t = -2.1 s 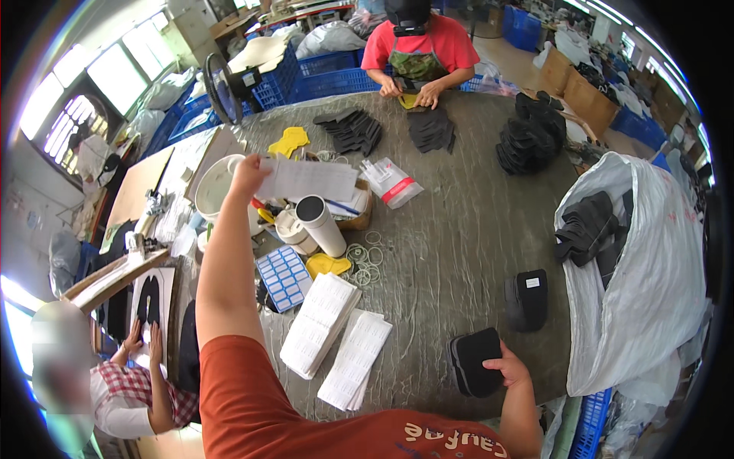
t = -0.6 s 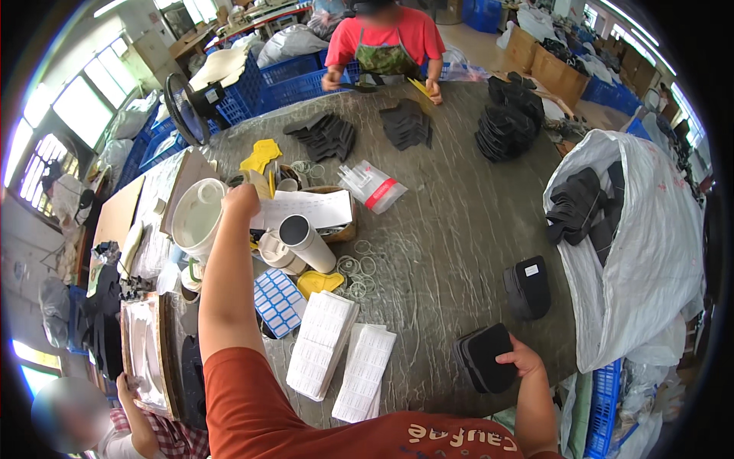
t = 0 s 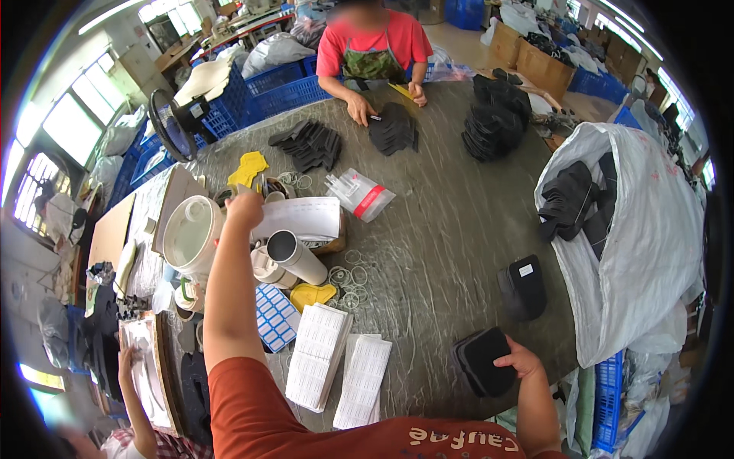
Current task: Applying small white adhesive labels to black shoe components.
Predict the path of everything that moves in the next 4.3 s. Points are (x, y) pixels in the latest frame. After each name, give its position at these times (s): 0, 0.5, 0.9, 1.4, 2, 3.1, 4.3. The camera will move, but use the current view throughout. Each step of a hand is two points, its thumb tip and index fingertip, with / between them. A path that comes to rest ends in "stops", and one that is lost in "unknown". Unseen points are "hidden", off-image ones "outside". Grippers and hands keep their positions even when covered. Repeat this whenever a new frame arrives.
stack of black shoe pieces: (485, 361) (485, 361) (486, 360) (461, 378) (465, 395) (474, 412) (474, 412)
small white label sheet: (366, 380) (366, 380) (366, 380) (366, 380) (363, 364) (409, 424) (431, 442)
left hand: (254, 217)/(258, 209) (258, 235)/(265, 232) (255, 236)/(259, 221) (439, 377)/(449, 362) (359, 367)/(335, 356) (399, 407)/(394, 406) (433, 423)/(426, 421)
right hand: (493, 368)/(487, 336) (494, 367)/(486, 335) (493, 365)/(488, 332) (460, 377)/(458, 340) (460, 390)/(451, 355) (422, 411)/(429, 405) (488, 389)/(485, 374)

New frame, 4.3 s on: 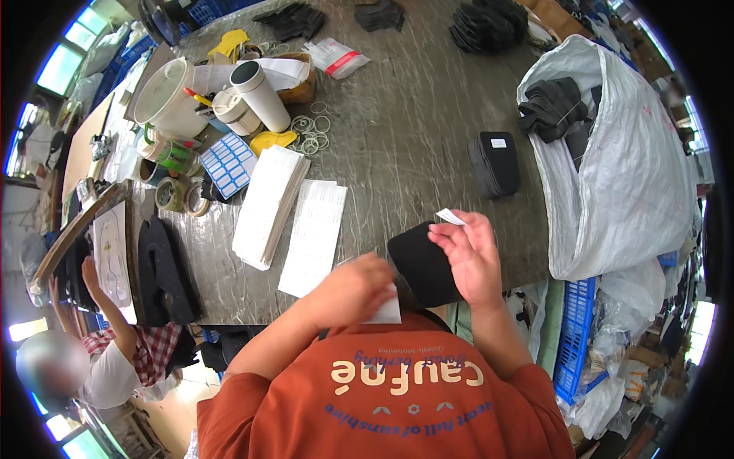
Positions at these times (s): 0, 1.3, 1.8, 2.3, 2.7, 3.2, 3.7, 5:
small white label sheet: (380, 303) (374, 288) (357, 275) (363, 272) (382, 288) (399, 281) (384, 288) (347, 275)
black shoe piece: hidden (425, 260) (425, 260) (426, 259) (433, 260) (482, 240) stops
small white label: (450, 217) (421, 245) (421, 244) (421, 240) (435, 239) (481, 227) stops
left hand: (386, 288)/(378, 286) (406, 295)/(403, 288) (399, 293)/(398, 285) (412, 280)/(407, 275) (399, 290)/(396, 284) (397, 259)/(392, 260) (392, 261)/(382, 270) (399, 291)/(399, 282)
right hand: (450, 244)/(447, 225) (431, 241)/(431, 239) (429, 239)/(438, 222) (433, 235)/(443, 229) (454, 231)/(460, 234) (444, 252)/(452, 241) (406, 283)/(414, 277) (428, 241)/(437, 232)

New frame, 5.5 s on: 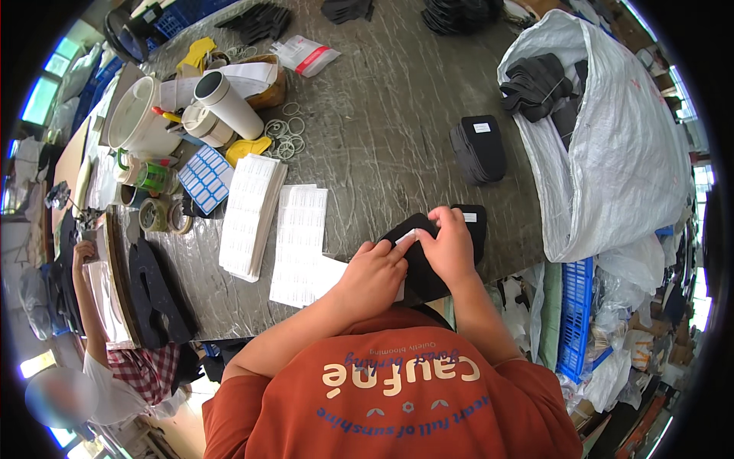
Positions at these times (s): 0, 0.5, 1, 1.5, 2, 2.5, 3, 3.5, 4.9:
small white label sheet: (338, 277) (375, 287) (370, 293) (376, 297) (379, 300) (385, 311) (387, 312) (389, 312) (383, 273)
black shoe piece: (415, 256) (463, 236) (474, 235) (474, 235) (474, 235) (474, 235) (474, 235) (474, 235) hidden
black shoe piece: hidden hidden hidden hidden hidden (412, 256) (412, 256) (412, 256) (474, 238)
small white label: (407, 238) (461, 218) (472, 220) (472, 220) (472, 220) (472, 220) (472, 220) (472, 220) hidden
small white label: hidden hidden hidden hidden hidden (410, 244) (404, 242) (403, 239) (474, 224)
left hand: (397, 280)/(392, 274) (383, 278)/(381, 275) (378, 266)/(377, 272) (379, 269)/(378, 277) (378, 271)/(377, 281) (387, 290)/(382, 284) (388, 287)/(384, 280) (390, 284)/(389, 274) (380, 279)/(384, 269)
right hand: (420, 231)/(433, 215) (472, 212)/(479, 210) (388, 280)/(389, 270) (390, 280)/(391, 275) (389, 285)/(390, 280) (421, 237)/(423, 235) (413, 234)/(414, 233) (413, 231)/(426, 212) (390, 270)/(388, 260)

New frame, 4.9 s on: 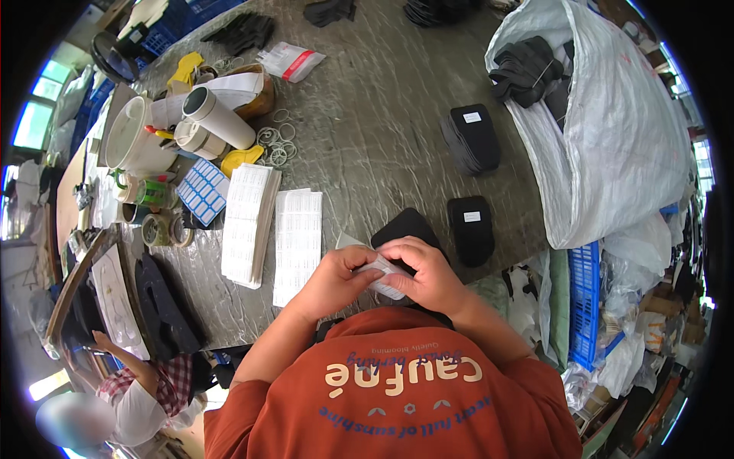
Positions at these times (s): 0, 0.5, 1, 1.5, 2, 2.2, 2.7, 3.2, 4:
small white label sheet: (380, 272) (375, 265) (380, 279) (361, 280) (361, 278) (361, 276) (367, 272) (384, 275) (369, 265)
black shoe piece: hidden hidden hidden (409, 252) (409, 252) (409, 252) (410, 248) (470, 230) (469, 227)
small white label: hidden hidden hidden (404, 240) (401, 238) (401, 237) (400, 231) (464, 213) (464, 213)
left hand: (378, 278)/(381, 268) (382, 275)/(393, 236) (372, 281)/(376, 263) (383, 290)/(384, 279) (386, 288)/(388, 276) (385, 289)/(389, 274) (392, 274)/(390, 268) (380, 276)/(374, 271) (360, 254)/(353, 257)
right hand: (386, 269)/(383, 258) (379, 277)/(377, 270) (387, 261)/(390, 256) (410, 234)/(414, 234) (407, 233)/(412, 232) (407, 232)/(416, 221) (411, 216)/(420, 213) (473, 200)/(482, 194) (386, 270)/(390, 259)

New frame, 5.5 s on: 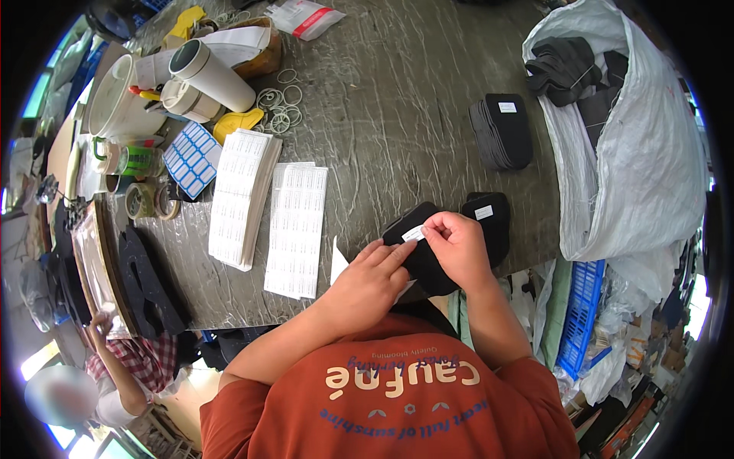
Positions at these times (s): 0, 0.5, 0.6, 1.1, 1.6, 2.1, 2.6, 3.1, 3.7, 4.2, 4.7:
small white label sheet: (346, 266) (349, 251) (347, 251) (395, 274) (358, 275) (342, 265) (350, 257) (396, 279) (388, 293) (389, 291) (362, 267)
black shoe piece: (421, 250) (422, 247) (423, 248) (489, 221) (489, 221) (489, 221) (489, 221) hidden hidden hidden hidden
black shoe piece: hidden hidden hidden hidden (420, 248) (420, 248) (421, 246) (485, 226) stops
small white label: (414, 234) (414, 228) (415, 229) (482, 205) (482, 205) (482, 205) (482, 205) hidden hidden hidden hidden
small white label: hidden hidden hidden hidden (414, 235) (411, 232) (412, 227) (481, 209) stops
left hand: (398, 287)/(391, 280) (406, 276)/(399, 269) (402, 281)/(395, 274) (388, 258)/(380, 261) (403, 290)/(388, 284) (403, 286)/(394, 275) (405, 276)/(398, 268) (392, 271)/(389, 266) (397, 291)/(386, 284) (399, 286)/(390, 277) (399, 276)/(395, 270)
right hand: (423, 231)/(426, 229) (432, 213)/(441, 207) (431, 213)/(442, 210) (440, 248)/(447, 238) (424, 229)/(426, 228) (420, 227)/(423, 222) (427, 217)/(438, 205) (499, 200)/(503, 195) (424, 228)/(428, 226) (419, 227)/(422, 226) (420, 224)/(430, 209)

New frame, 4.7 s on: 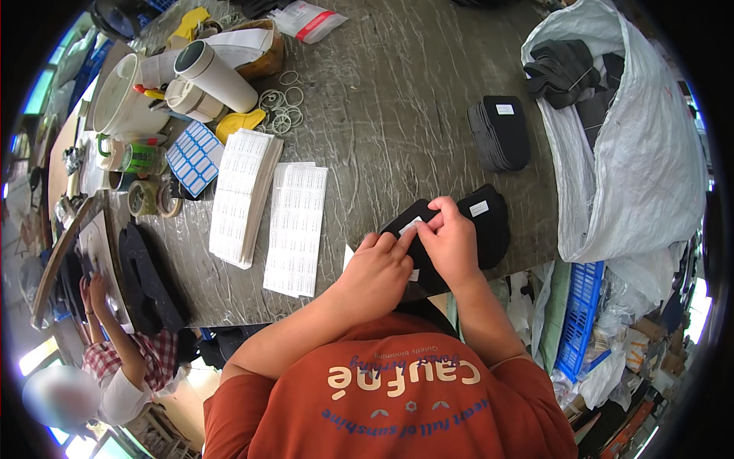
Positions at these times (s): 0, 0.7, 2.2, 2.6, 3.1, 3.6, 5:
small white label sheet: (361, 265) (392, 285) (347, 264) (376, 296) (389, 258) (376, 278) (344, 279)
black shoe piece: (417, 246) (486, 220) (486, 220) hidden hidden hidden hidden
black shoe piece: hidden hidden (415, 247) (446, 240) (488, 224) stops
small white label: (411, 226) (482, 206) (482, 206) hidden hidden hidden hidden
small white label: hidden hidden (407, 229) (448, 217) (479, 208) stops
left hand: (398, 275)/(394, 269) (394, 269)/(387, 265) (404, 282)/(393, 269) (393, 285)/(382, 276) (386, 239)/(380, 233) (373, 261)/(364, 262) (396, 284)/(396, 271)
right hand: (419, 223)/(429, 209) (462, 224)/(465, 217) (417, 221)/(430, 205) (465, 207)/(474, 206) (397, 266)/(403, 246) (425, 234)/(427, 233) (421, 228)/(435, 214)

